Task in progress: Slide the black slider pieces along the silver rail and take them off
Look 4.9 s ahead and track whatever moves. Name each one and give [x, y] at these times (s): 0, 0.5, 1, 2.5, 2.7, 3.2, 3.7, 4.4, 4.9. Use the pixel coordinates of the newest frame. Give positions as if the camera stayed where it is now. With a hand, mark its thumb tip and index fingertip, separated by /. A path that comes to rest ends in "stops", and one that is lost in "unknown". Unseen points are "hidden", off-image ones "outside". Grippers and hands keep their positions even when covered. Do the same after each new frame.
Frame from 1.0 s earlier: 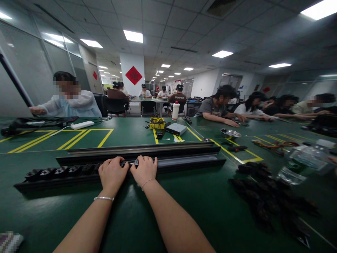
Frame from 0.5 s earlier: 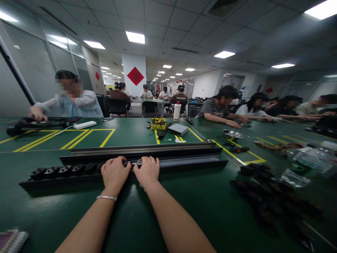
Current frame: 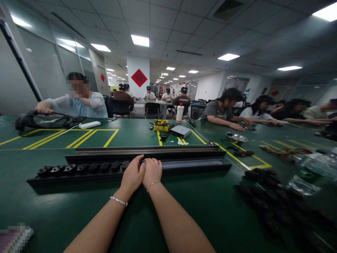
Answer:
black slider piece: [143, 162] [145, 162] [145, 163] [151, 163] [152, 163] [153, 163] [154, 162] [158, 162] [159, 162]
left hand: [142, 163]/[143, 156] [142, 163]/[144, 160] [141, 163]/[142, 160] [141, 167]/[144, 171] stops
right hand: [145, 163]/[144, 162] [147, 163]/[145, 162] [146, 162]/[147, 161] [149, 165]/[152, 163] [150, 165]/[153, 163] [151, 164]/[156, 160] [152, 164]/[157, 161] [155, 164]/[160, 160] [157, 164]/[161, 160]

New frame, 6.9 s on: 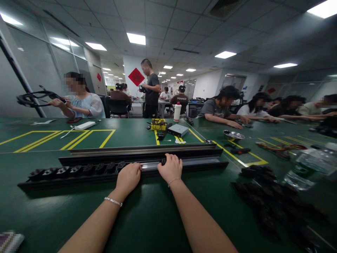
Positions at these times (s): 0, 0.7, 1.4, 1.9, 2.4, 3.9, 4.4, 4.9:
black slider piece: [163, 161] [165, 160] [167, 162] [167, 161] [169, 160] [173, 159] [174, 159] [177, 161]
right hand: [162, 163]/[165, 155] [165, 163]/[165, 156] [164, 162]/[165, 161] [165, 163]/[167, 159] [168, 162]/[169, 158] [172, 162]/[173, 157] [173, 161]/[174, 156] [175, 162]/[180, 157]

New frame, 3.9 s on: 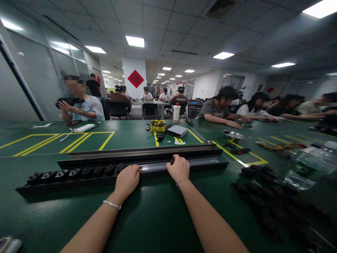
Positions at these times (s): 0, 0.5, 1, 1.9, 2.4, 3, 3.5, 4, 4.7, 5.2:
black slider piece: [172, 160] [174, 161] [177, 162] [178, 161] [178, 161] [179, 160] [179, 160] [181, 161] [183, 160] [184, 160]
right hand: [171, 163]/[173, 158] [173, 162]/[173, 158] [174, 164]/[179, 158] [176, 163]/[177, 160] [177, 163]/[180, 158] [178, 163]/[179, 157] [178, 162]/[179, 155] [178, 163]/[182, 157] [181, 162]/[183, 156] [182, 162]/[184, 157]

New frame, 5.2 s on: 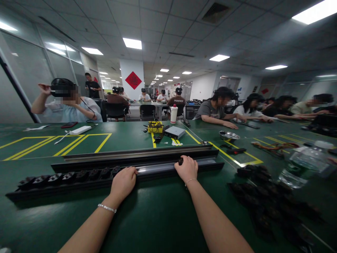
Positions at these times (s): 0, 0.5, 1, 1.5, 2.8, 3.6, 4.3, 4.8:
black slider piece: [181, 161] [183, 160] [184, 160] [185, 160] [188, 160] [192, 159] stops
right hand: [179, 163]/[181, 158] [182, 163]/[182, 157] [182, 163]/[184, 158] [183, 163]/[184, 157] [186, 162]/[188, 158] [189, 161]/[190, 157] [189, 161]/[191, 156] [192, 161]/[192, 155]

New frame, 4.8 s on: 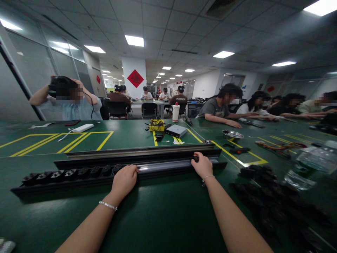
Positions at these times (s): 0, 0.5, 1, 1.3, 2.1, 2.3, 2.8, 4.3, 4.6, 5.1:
black slider piece: [196, 158] [198, 158] [200, 158] [201, 158] [203, 158] [204, 158] [205, 159] [207, 158] stops
right hand: [194, 160]/[194, 154] [194, 160]/[197, 155] [198, 160]/[198, 154] [198, 160]/[200, 155] [200, 159]/[201, 153] [201, 159]/[202, 154] [200, 159]/[203, 155] [204, 158]/[205, 155] [205, 158]/[206, 155] [206, 158]/[208, 155]

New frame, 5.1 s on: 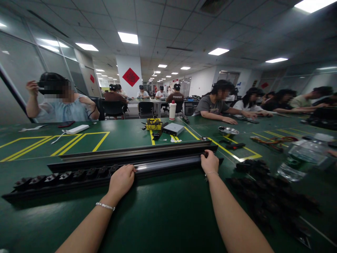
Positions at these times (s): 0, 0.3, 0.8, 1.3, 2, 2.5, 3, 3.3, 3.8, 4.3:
black slider piece: [206, 154] [208, 155] [208, 155] [211, 155] [215, 155] [213, 156] [215, 155] [215, 155] [218, 155] [222, 156]
right hand: [203, 155]/[205, 151] [203, 156]/[210, 152] [203, 156]/[206, 154] [206, 155]/[209, 153] [211, 154]/[213, 153] [210, 155]/[212, 153] [209, 155]/[216, 152] [211, 155]/[215, 153] [213, 155]/[218, 153] [218, 156]/[223, 153]

